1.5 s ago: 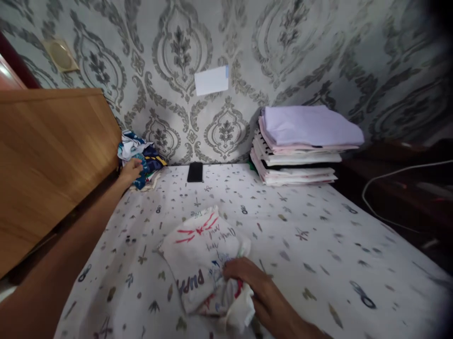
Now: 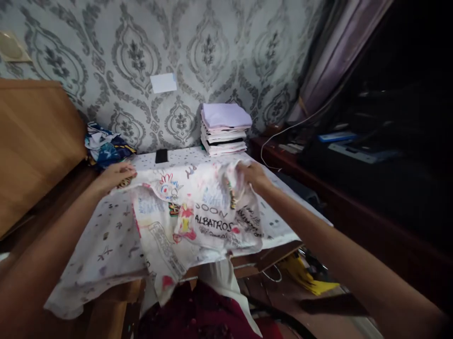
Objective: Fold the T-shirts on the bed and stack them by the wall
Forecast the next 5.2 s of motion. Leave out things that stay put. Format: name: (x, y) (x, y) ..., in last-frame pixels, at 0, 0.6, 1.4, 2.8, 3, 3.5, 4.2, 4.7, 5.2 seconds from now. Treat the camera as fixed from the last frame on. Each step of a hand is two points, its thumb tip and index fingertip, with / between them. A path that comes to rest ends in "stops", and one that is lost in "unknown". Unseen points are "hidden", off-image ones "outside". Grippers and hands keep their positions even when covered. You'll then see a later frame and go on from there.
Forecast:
white T-shirt with colorful doodles: (195, 215) (197, 222) (190, 206) (191, 196) (191, 198) (191, 190) (198, 195) (201, 197) (207, 196)
left hand: (137, 171)/(132, 172) (148, 208)/(153, 205) unknown
right hand: (238, 163)/(237, 164) (229, 221)/(225, 223) (215, 188)/(217, 192) (205, 146)/(203, 142) (218, 160)/(215, 157) (230, 213)/(234, 216) (229, 190)/(231, 189) (238, 185)/(243, 185) (254, 181)/(257, 179)

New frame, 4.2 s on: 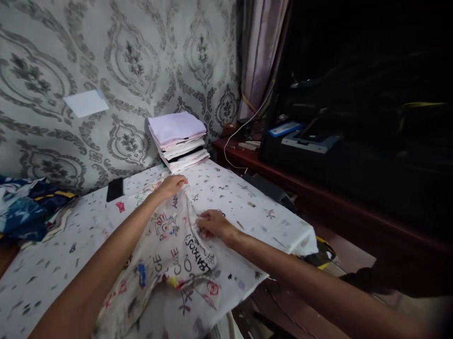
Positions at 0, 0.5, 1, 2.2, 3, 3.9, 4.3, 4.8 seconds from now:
white T-shirt with colorful doodles: (157, 243) (162, 245) (171, 237) (179, 255) (171, 259) (165, 260) (169, 256) (169, 254)
left hand: (182, 184)/(186, 187) (179, 188)/(181, 186) (194, 185)/(195, 178) (102, 311)/(94, 328) (93, 287)/(84, 297) (100, 291)/(98, 284) (134, 233)/(134, 225) (111, 212)/(109, 211)
right hand: (195, 222)/(197, 219) (203, 213)/(208, 212) (220, 200)/(223, 196) (246, 313)/(233, 307) outside/(236, 327) (225, 278)/(234, 293) (166, 223)/(161, 218) (164, 180)/(159, 179)

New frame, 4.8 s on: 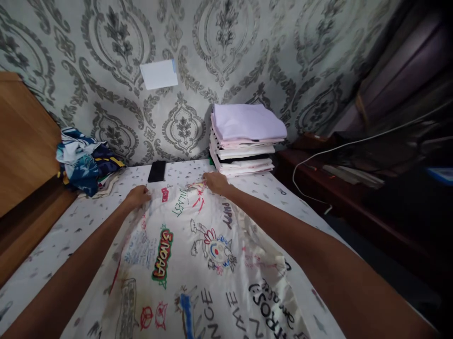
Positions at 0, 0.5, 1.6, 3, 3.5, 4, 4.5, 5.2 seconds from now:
white T-shirt with colorful doodles: (195, 268) (195, 262) (189, 272) (192, 272) (187, 285) (185, 288) (185, 289) (196, 279)
left hand: (149, 195)/(147, 193) (141, 190)/(144, 188) (140, 229)/(130, 226) (126, 205)/(123, 198) (124, 281)/(121, 257) (117, 274)/(117, 248) (119, 251)/(124, 248) (137, 227)/(134, 213)
right hand: (210, 180)/(203, 177) (202, 171)/(198, 169) (139, 246)/(136, 229) (127, 224)/(120, 222) (124, 303)/(119, 289) outside outside outside

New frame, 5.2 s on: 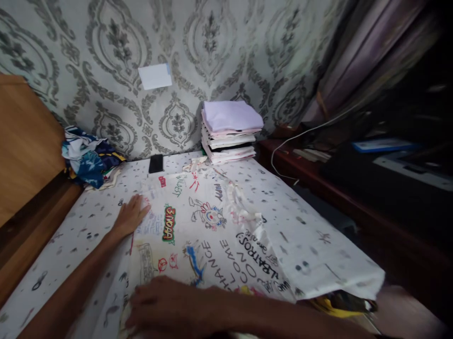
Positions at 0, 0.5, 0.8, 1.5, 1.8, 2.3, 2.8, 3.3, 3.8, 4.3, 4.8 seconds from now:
white T-shirt with colorful doodles: (200, 237) (203, 239) (200, 236) (200, 233) (201, 236) (200, 232) (203, 243) (202, 245) (199, 253) (199, 246) (204, 250)
left hand: (147, 207)/(141, 198) (176, 200)/(171, 189) (166, 195)/(160, 187) (189, 170)/(187, 164) (160, 180)/(158, 179) (143, 184)/(141, 185) (142, 206)/(144, 207) (138, 204)/(138, 204) (158, 206)/(153, 196) (169, 209)/(168, 203) (219, 219)/(221, 216)
right hand: outside/(130, 326) (217, 191)/(219, 183) (222, 190)/(224, 183) (211, 167)/(205, 163) (203, 161)/(198, 158) (219, 155)/(218, 156) (237, 210)/(234, 212) (228, 199)/(227, 204) (215, 190)/(216, 182) (231, 186)/(227, 187) (242, 219)/(235, 219)

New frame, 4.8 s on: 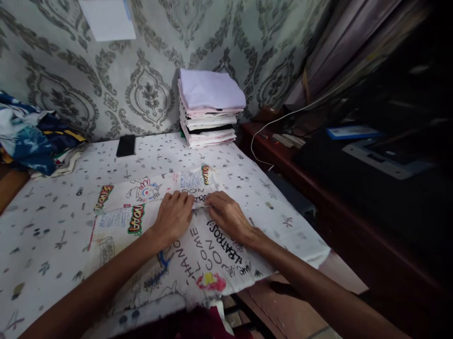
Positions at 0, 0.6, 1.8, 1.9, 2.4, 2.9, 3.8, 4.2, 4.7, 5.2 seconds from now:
white T-shirt with colorful doodles: (170, 240) (173, 240) (170, 238) (169, 239) (167, 234) (162, 237) (161, 236) (162, 237) (158, 244) (159, 237)
left hand: (189, 208)/(192, 204) (166, 215)/(174, 217) (177, 190)/(177, 178) (162, 189)/(161, 178) (120, 197)/(114, 186) (133, 211)/(137, 198) (180, 207)/(184, 196) (180, 220)/(186, 204) (150, 302)/(166, 266) (87, 309)/(109, 302)
right hand: (211, 207)/(205, 207) (210, 212)/(203, 216) (187, 178)/(185, 170) (180, 188)/(181, 175) (184, 187)/(190, 173) (203, 224)/(196, 214) (185, 182)/(182, 179) (194, 174)/(195, 172) (253, 272)/(251, 256) (240, 288)/(244, 286)

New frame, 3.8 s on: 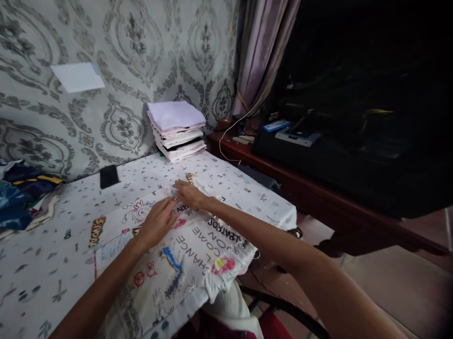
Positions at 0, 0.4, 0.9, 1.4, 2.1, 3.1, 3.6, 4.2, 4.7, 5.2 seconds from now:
white T-shirt with colorful doodles: (168, 247) (169, 250) (169, 250) (167, 246) (156, 229) (154, 225) (155, 224) (159, 223) stops
left hand: (179, 213)/(180, 203) (181, 225)/(183, 211) (176, 306)/(181, 268) outside/(133, 334) (111, 252)/(108, 250) unknown
right hand: (176, 192)/(173, 191) (182, 184)/(182, 182) (251, 240)/(246, 231) (247, 260)/(250, 261) (205, 178)/(207, 183) (215, 204)/(216, 206) (217, 204)/(216, 206) (189, 182)/(188, 183) stops

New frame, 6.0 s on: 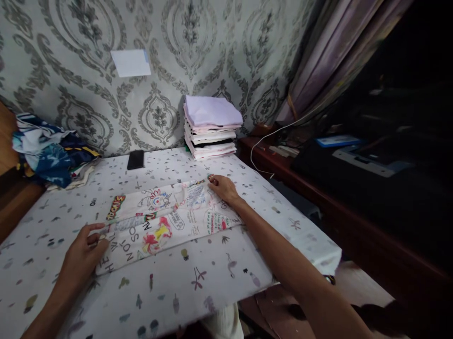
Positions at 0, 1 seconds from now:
right hand: (211, 185)/(209, 182) (220, 178)/(219, 179)

